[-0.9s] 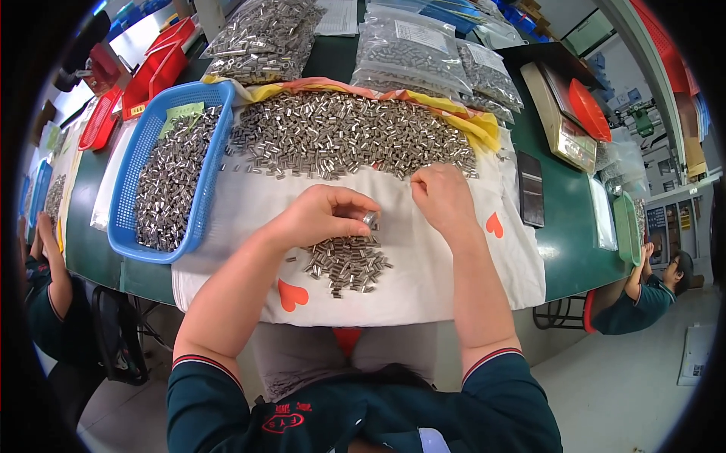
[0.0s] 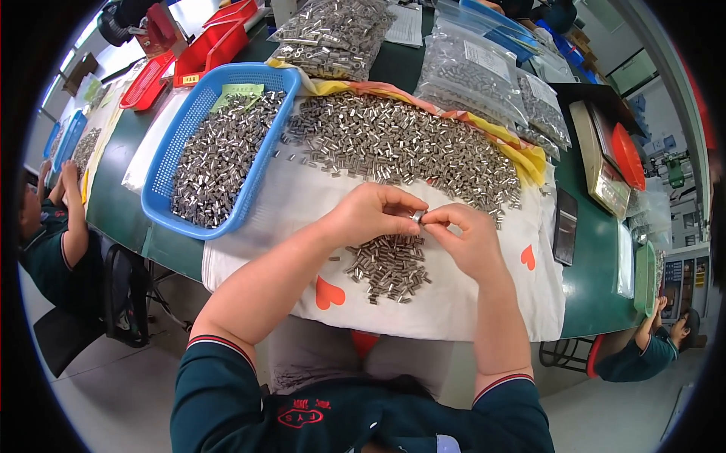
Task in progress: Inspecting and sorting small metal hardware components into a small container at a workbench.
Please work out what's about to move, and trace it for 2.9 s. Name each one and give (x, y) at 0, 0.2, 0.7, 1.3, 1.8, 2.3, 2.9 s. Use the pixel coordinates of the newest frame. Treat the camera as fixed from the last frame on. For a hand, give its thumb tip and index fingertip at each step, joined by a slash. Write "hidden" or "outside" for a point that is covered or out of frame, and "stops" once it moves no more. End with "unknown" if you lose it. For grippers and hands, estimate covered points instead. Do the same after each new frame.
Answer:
round silver ring gauge: (417, 216) (414, 227) (419, 245) (415, 211) (414, 217) (412, 225) (355, 185)
left hand: (416, 229)/(423, 207) (412, 239)/(422, 217) (410, 257)/(422, 239) (413, 221)/(422, 202) (412, 230)/(419, 209) (406, 238)/(418, 216) (353, 176)/(361, 164)
right hand: (430, 230)/(433, 224) (430, 230)/(434, 221) (467, 207)/(465, 203) (428, 222)/(429, 216) (428, 226)/(431, 219) (439, 216)/(440, 210) (383, 292)/(373, 251)

